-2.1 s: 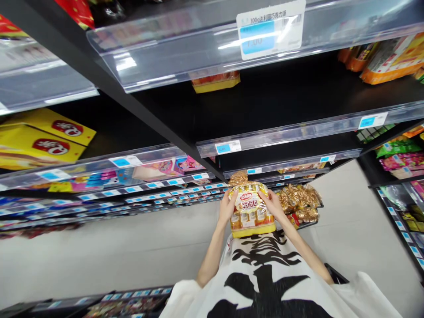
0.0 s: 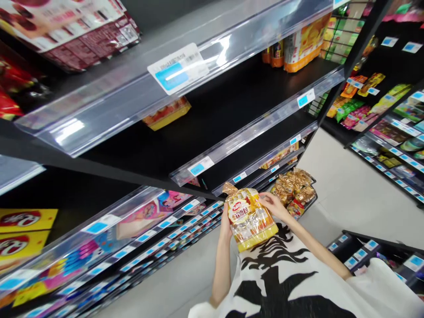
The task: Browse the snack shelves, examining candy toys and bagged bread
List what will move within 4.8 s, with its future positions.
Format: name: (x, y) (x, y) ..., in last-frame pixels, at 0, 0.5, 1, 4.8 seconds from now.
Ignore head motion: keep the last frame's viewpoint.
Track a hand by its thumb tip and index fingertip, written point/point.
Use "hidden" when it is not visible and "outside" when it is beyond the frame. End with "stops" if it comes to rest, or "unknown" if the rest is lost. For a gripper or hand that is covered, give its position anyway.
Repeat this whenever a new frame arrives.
yellow bag of soft bread: (249, 218) (240, 241) (251, 247) (270, 205)
left hand: (228, 202)/(237, 200) (221, 220)/(232, 217) (234, 223)/(240, 221) (234, 222)/(246, 211)
right hand: (259, 201)/(258, 198) (244, 235)/(249, 216) (258, 243)/(264, 228) unknown

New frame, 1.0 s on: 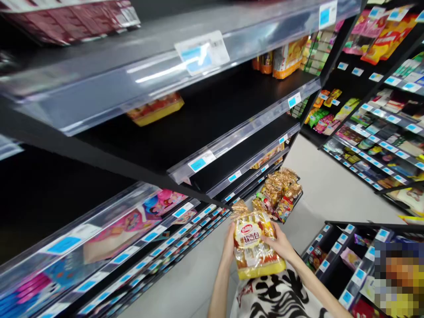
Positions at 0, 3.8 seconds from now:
yellow bag of soft bread: (254, 243) (278, 190)
left hand: (234, 222)/(239, 220) (246, 210)/(253, 200)

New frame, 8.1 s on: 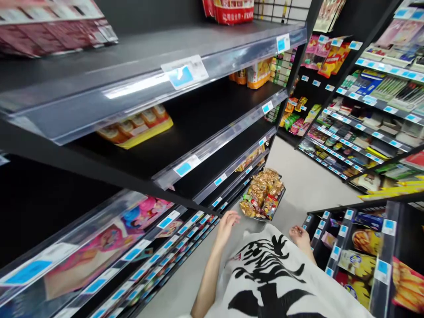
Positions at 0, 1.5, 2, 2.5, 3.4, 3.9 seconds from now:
yellow bag of soft bread: hidden hidden hidden hidden (255, 268) (272, 270)

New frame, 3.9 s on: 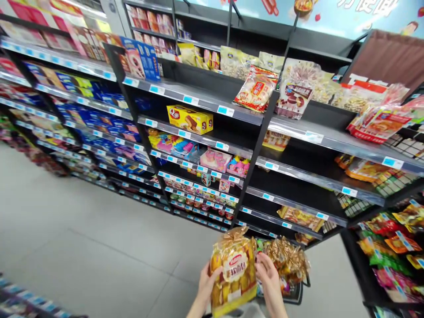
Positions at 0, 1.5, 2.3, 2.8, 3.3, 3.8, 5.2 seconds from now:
yellow bag of soft bread: (233, 273) (250, 249) (250, 253) (249, 256) (249, 258) (247, 257) (251, 247)
left hand: (223, 265)/(220, 259) (232, 260)/(234, 249) (234, 265)/(234, 252) (233, 266)/(233, 253) (232, 267)/(230, 255) (230, 267)/(229, 255) (241, 281)/(254, 262)

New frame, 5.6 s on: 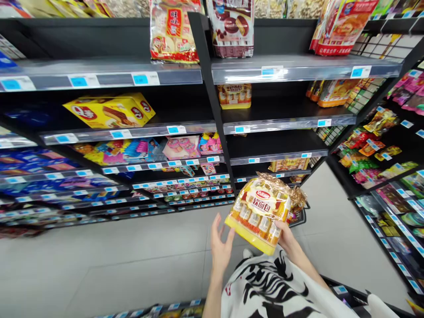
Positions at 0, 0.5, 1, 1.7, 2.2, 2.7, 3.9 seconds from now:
yellow bag of soft bread: (260, 212) (251, 215) (258, 216) stops
left hand: (232, 227)/(223, 215) (237, 231)/(231, 221) (242, 229)/(238, 221) (240, 228)/(242, 224) stops
right hand: (273, 219)/(267, 209) (264, 212)/(261, 208) (269, 213)/(268, 208) (272, 216)/(270, 210) stops

